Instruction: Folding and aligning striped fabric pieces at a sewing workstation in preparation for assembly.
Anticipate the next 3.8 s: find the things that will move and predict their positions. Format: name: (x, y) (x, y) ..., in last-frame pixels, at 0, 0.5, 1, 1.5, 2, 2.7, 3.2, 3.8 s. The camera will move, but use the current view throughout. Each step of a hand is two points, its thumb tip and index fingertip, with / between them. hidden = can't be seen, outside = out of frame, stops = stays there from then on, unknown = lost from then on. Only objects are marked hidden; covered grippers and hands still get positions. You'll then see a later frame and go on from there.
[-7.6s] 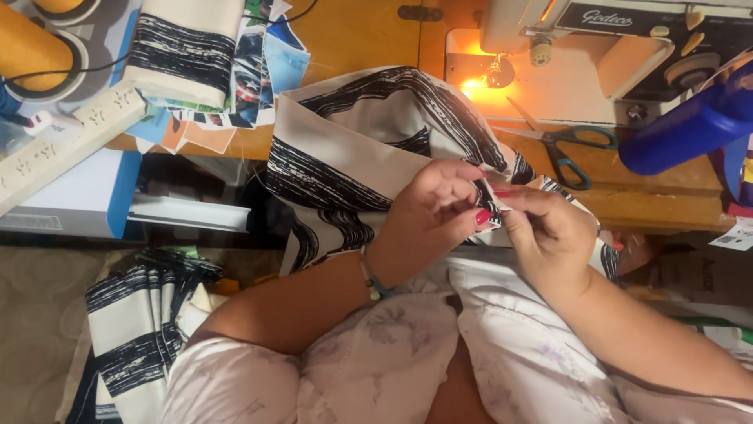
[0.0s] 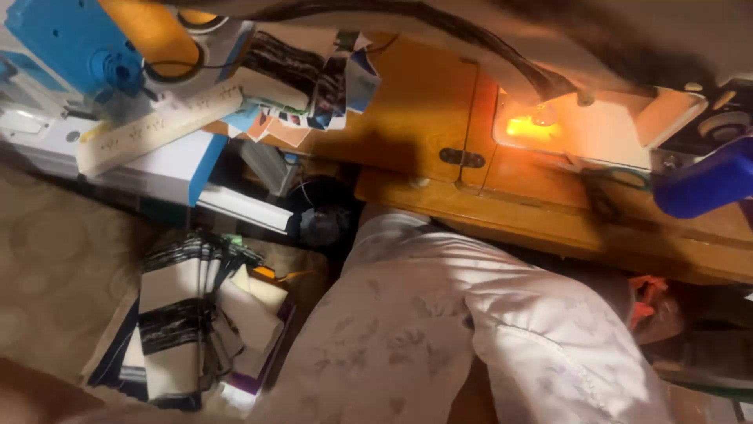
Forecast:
black-and-white striped fabric piece: hidden (419, 204) (422, 204) (434, 198) (433, 190) (427, 227) (419, 237) (414, 235)

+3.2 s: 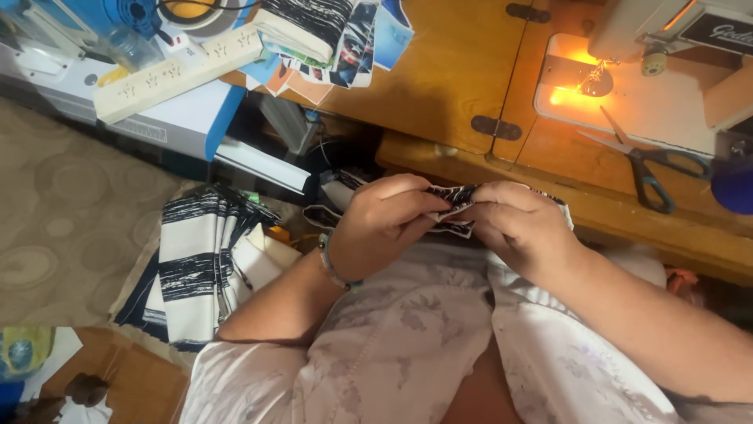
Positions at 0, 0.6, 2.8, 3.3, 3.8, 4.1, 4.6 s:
black-and-white striped fabric piece: (456, 205) (450, 203) hidden (467, 109) (478, 123) (470, 132) (467, 123)
left hand: (441, 210)/(449, 197) (446, 199)/(443, 180) unknown
right hand: (467, 221)/(464, 216) (455, 217)/(448, 209) unknown

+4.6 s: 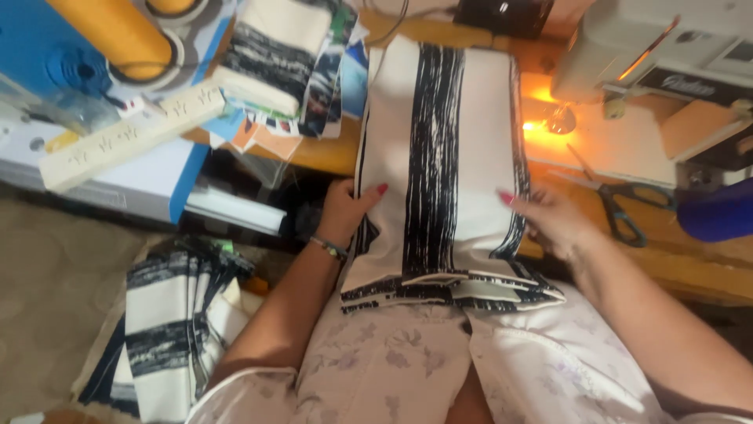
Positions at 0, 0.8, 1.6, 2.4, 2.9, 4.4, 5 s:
black-and-white striped fabric piece: (441, 177) (443, 152) (447, 174) (442, 176) (439, 175) (438, 175) (440, 185)
left hand: (381, 188)/(374, 195) (311, 40)/(327, 39) (360, 240)/(369, 231) (415, 97)/(410, 90) (421, 116)/(411, 111) (407, 132)/(370, 89) (397, 103)/(383, 94)
right hand: (510, 202)/(520, 211) (588, 72)/(592, 66) (519, 255)/(519, 257) (453, 183)/(461, 138) (451, 188)/(460, 137) (450, 195)/(456, 145) (481, 139)/(481, 122)

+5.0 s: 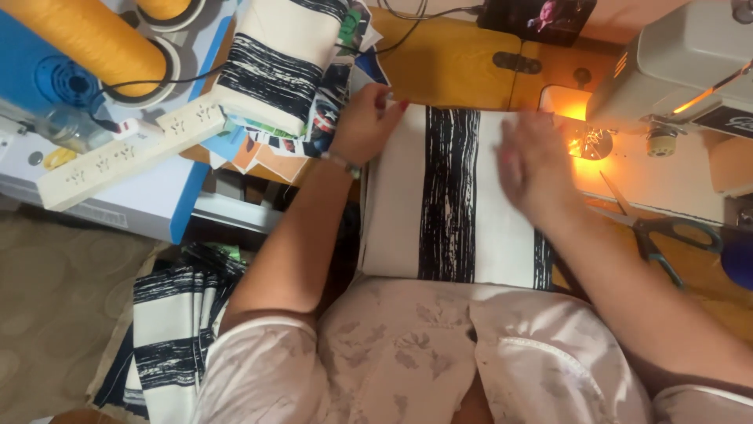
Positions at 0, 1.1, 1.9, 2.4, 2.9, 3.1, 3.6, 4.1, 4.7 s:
black-and-white striped fabric piece: (453, 197) (462, 199) (454, 185) (450, 192) (479, 150) (485, 205) (472, 230) (471, 199) (470, 194)
left hand: (409, 104)/(393, 92) (438, 205)/(451, 166) (401, 163)/(373, 143) (382, 175)/(374, 155) (362, 165)/(348, 113) (359, 189)/(364, 143) (387, 277)/(407, 252) (390, 161)/(386, 162) (405, 143)/(394, 147)
right hand: (502, 149)/(503, 129) (487, 146)/(499, 106) (507, 166)/(534, 149) (533, 185)/(538, 166) (617, 185)/(615, 203) (685, 229)/(620, 212) (539, 308)/(522, 271) (554, 203)/(550, 182) (556, 166)/(565, 174)

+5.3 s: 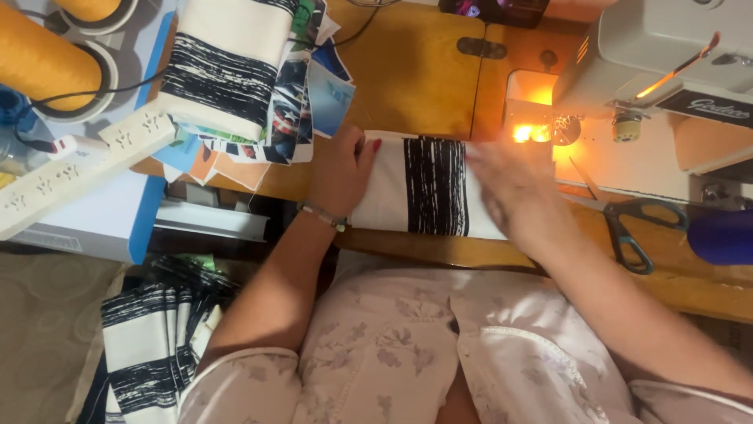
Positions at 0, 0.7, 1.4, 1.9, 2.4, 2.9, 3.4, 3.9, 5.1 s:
black-and-white striped fabric piece: (447, 186) (447, 191) (447, 202) (437, 223) (352, 89) (209, 27) (225, 23) (232, 15) outside
left hand: (376, 141)/(360, 156) (436, 180)/(441, 139) (432, 184)/(410, 152) (457, 192)/(437, 172) (367, 36)/(364, 5) outside outside outside (359, 101)/(356, 83)
right hand: (482, 184)/(471, 158) (440, 215)/(446, 155) (453, 200)/(456, 154) (455, 208)/(456, 159) (518, 187)/(517, 166) (499, 192)/(495, 174) (492, 188)/(490, 178) (487, 190)/(486, 182) (579, 207)/(582, 190)

